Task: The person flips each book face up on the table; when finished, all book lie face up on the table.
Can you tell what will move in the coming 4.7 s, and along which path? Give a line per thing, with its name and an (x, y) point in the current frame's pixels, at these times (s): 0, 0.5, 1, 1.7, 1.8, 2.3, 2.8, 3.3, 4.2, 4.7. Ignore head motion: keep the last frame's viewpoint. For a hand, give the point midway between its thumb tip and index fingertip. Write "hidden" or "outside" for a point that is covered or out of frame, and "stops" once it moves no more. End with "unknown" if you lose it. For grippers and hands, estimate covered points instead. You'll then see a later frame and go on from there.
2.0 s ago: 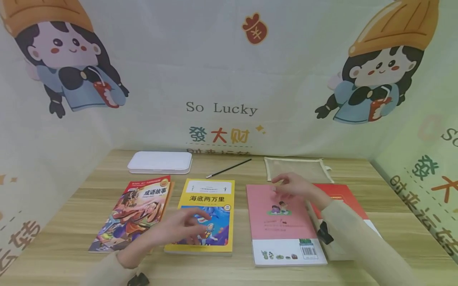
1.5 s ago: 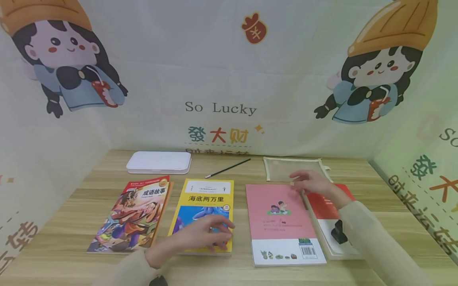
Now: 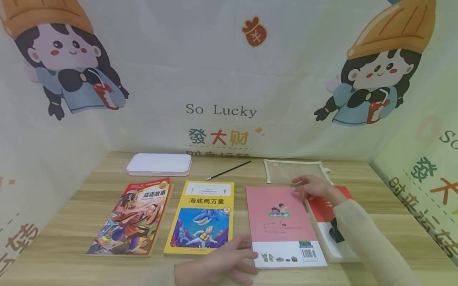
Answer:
pink book: (282, 222) (282, 220) (283, 218) (285, 213) (285, 212) (282, 210) (282, 204) (286, 199) (289, 199) (289, 192)
left hand: (248, 239) (247, 240) (246, 240) (249, 243) (249, 241) (247, 234) (244, 224) (240, 217) stops
right hand: (284, 182) (286, 175) (288, 172) (297, 168) (297, 168) (296, 167) (296, 161) (303, 151) (306, 149) (308, 148)

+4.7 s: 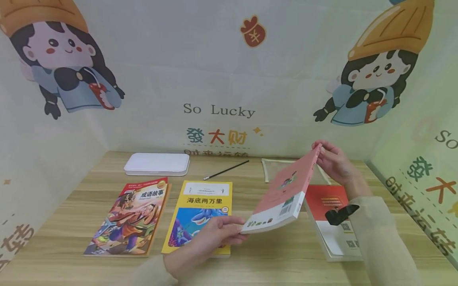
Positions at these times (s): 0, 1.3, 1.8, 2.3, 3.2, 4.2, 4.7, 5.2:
pink book: (286, 191) (271, 191) (269, 190) (263, 185) (264, 202) (275, 211) (278, 217) (273, 220)
left hand: (239, 220) (230, 209) (228, 207) (225, 204) (211, 184) (218, 210) (224, 230) (227, 241)
right hand: (305, 147) (295, 153) (290, 165) (292, 174) (289, 181) (290, 176) (283, 174) (273, 176)

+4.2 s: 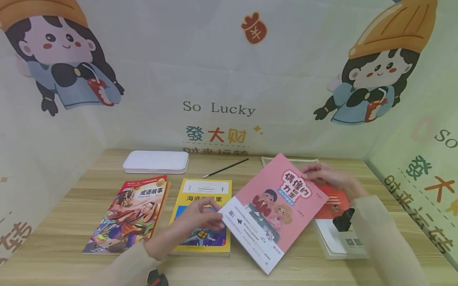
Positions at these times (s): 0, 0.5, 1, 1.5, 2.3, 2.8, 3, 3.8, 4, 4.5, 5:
pink book: (275, 209) (277, 215) (273, 218) (271, 223) (269, 223) (269, 224) (269, 223) (269, 224) (269, 224) (269, 221) (269, 220)
left hand: (218, 209) (224, 229) (227, 240) (228, 246) (227, 246) unknown
right hand: (290, 175) (283, 173) (272, 174) (266, 179) (263, 181) (264, 180) (269, 179) (282, 185) (282, 185) (278, 184) (278, 183)

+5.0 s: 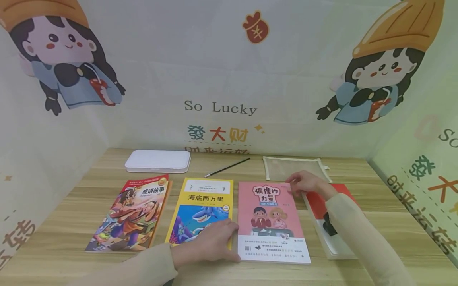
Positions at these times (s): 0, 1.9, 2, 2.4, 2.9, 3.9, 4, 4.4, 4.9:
thick red and white book: (341, 216) (341, 216) (341, 216) (344, 216) (347, 217) (348, 208) (348, 207) (345, 204) (356, 192)
left hand: (235, 236) (312, 238) (316, 240) (323, 244) (320, 244) (312, 228) (311, 227) (303, 217) (301, 208)
right hand: (279, 183) (328, 184) (328, 186) (329, 185) (334, 181) (342, 171) stops

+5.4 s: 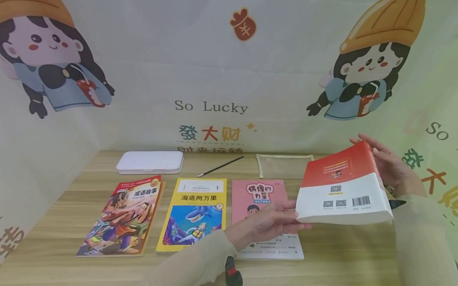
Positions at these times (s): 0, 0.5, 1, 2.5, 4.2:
thick red and white book: (342, 184) (343, 182) (340, 176) (330, 175) (333, 209)
left hand: (293, 204) (292, 202) (288, 193) (284, 193) (319, 237)
right hand: (348, 143) (352, 143) (358, 143) unknown

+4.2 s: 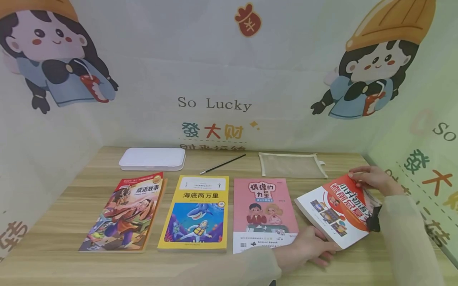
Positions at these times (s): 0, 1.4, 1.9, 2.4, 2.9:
thick red and white book: (337, 209) (343, 214) (342, 214) (340, 216) (341, 218)
left hand: (322, 237) (290, 198) (290, 200) (293, 213) (300, 233)

